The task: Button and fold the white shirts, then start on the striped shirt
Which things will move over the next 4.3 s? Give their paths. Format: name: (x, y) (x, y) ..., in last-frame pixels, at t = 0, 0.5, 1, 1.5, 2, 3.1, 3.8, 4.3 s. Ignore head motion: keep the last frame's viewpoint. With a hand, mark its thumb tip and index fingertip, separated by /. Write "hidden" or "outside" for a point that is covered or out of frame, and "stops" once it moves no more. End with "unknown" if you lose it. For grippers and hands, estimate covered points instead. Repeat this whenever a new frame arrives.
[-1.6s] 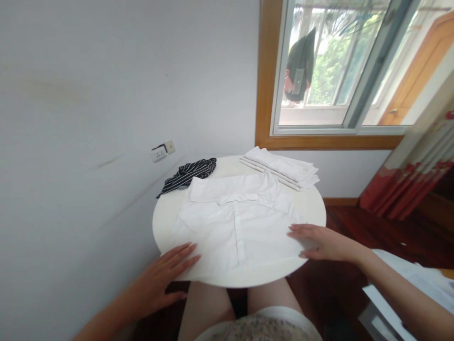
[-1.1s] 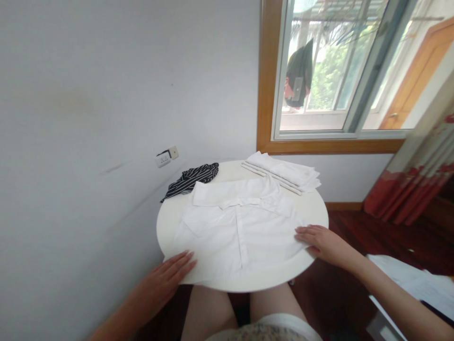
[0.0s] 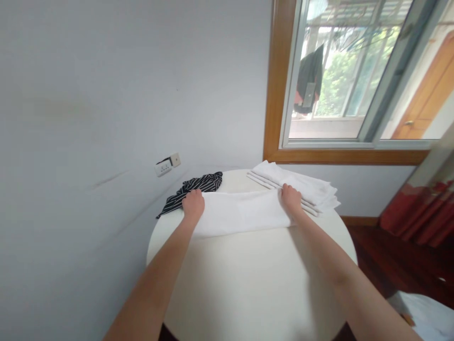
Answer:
left hand: (199, 195)/(199, 195) (204, 198)/(207, 191) (240, 208)/(239, 202) (238, 208)/(239, 201) (208, 212)/(208, 203) (223, 227)/(221, 216) (236, 209)/(237, 203) (240, 209)/(236, 202)
right hand: (284, 190)/(285, 190) (281, 190)/(281, 187) (241, 209)/(242, 202) (242, 208)/(241, 202) (272, 204)/(274, 198) (269, 218)/(270, 208) (250, 213)/(246, 204) (241, 209)/(248, 200)

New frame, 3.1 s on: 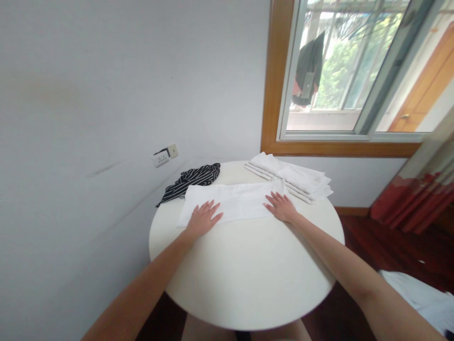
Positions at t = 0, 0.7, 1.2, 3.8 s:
white button-up shirt: (238, 203) (238, 203) (238, 203) (254, 216)
left hand: (221, 215)/(219, 205) (234, 198)/(235, 192) (237, 199)/(234, 192) (203, 223)/(201, 210)
right hand: (266, 206)/(267, 197) (247, 201)/(244, 193) (239, 198)/(245, 190) (295, 192)/(290, 189)

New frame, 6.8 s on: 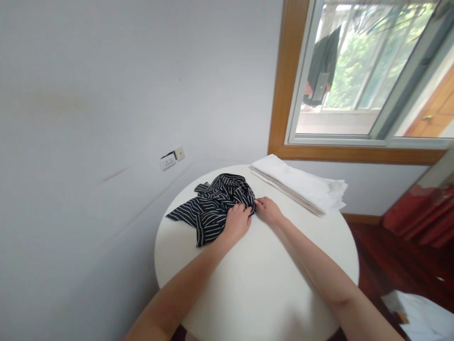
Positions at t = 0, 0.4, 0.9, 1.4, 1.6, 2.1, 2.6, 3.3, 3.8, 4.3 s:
black and white striped shirt: (219, 204) (223, 204) (233, 209) (234, 209) (238, 211) (242, 210) (242, 213) (242, 215) (245, 216) (248, 214)
left hand: (250, 217)/(251, 209) (249, 212)/(252, 211) (220, 201)/(216, 199) (203, 195)/(204, 197) (193, 195)/(192, 198) (210, 195)/(207, 198) (206, 194)/(212, 204) (219, 204)/(221, 200) (223, 201)/(225, 194) (223, 208)/(223, 208)

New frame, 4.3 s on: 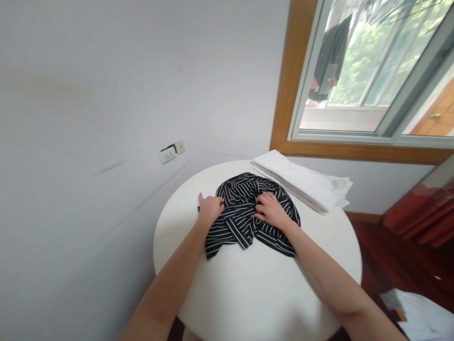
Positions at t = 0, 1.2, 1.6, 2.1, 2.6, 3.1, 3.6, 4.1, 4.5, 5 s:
black and white striped shirt: (248, 210) (256, 213) (256, 213) (263, 220) (264, 227) (265, 226) (264, 226) (266, 230) (261, 230) (261, 231)
left hand: (223, 204)/(223, 203) (220, 205)/(228, 195) (220, 201)/(224, 198) (227, 203)/(223, 205) (214, 197)/(215, 193) (211, 199)/(210, 199) (218, 194)/(218, 196) (228, 206)/(225, 198) (214, 196)/(210, 196) (216, 197)/(209, 201)
right hand: (254, 214)/(258, 212) (266, 203)/(258, 196) (260, 209)/(250, 203) (278, 190)/(275, 187) (275, 197)/(268, 192) (266, 200)/(264, 199) (280, 194)/(278, 192) (284, 192)/(282, 188) (273, 197)/(270, 193) (271, 195)/(269, 194)

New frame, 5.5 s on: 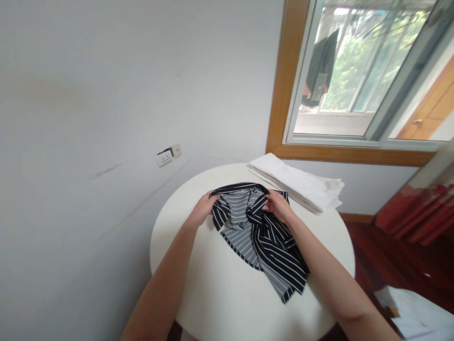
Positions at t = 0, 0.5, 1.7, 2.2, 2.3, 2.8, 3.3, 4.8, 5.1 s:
black and white striped shirt: (259, 231) (261, 231) (266, 239) (266, 239) (267, 239) (268, 240) (266, 258) (263, 267) (262, 269)
left hand: (218, 196)/(222, 192) (224, 201)/(224, 199) (241, 202)/(243, 201) (250, 208)/(245, 193) (253, 213)/(246, 195) (250, 216)/(250, 205) (241, 211)/(244, 213) (249, 219)/(251, 205) (248, 225)/(254, 216)
right hand: (266, 197)/(260, 191) (261, 196)/(262, 196) (248, 211)/(247, 195) (259, 196)/(259, 195) (261, 194)/(261, 193) (268, 191)/(270, 188) (266, 193)/(268, 190) (265, 195)/(266, 192) (257, 198)/(258, 191)

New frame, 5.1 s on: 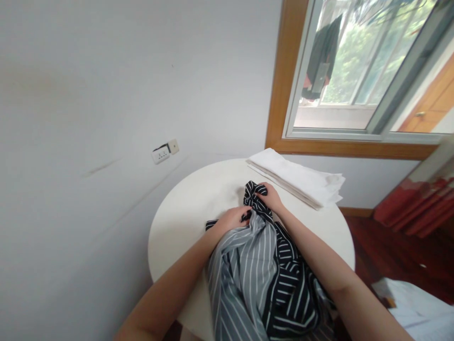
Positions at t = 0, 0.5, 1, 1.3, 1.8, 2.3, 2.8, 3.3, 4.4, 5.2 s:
left hand: (248, 222)/(254, 212) (237, 207)/(238, 206) (233, 207)/(233, 200) (233, 203)/(236, 199) (240, 211)/(238, 203) (240, 211)/(235, 200) (253, 221)/(256, 214) (251, 220)/(253, 220) (236, 203)/(237, 205) (233, 203)/(234, 204)
right hand: (256, 194)/(257, 187) (256, 199)/(258, 184) (255, 200)/(255, 190) (251, 210)/(250, 209) (255, 225)/(249, 210) (267, 224)/(258, 212) (266, 206)/(268, 209) (247, 203)/(246, 208) (244, 220)/(243, 208) (247, 216)/(246, 203)

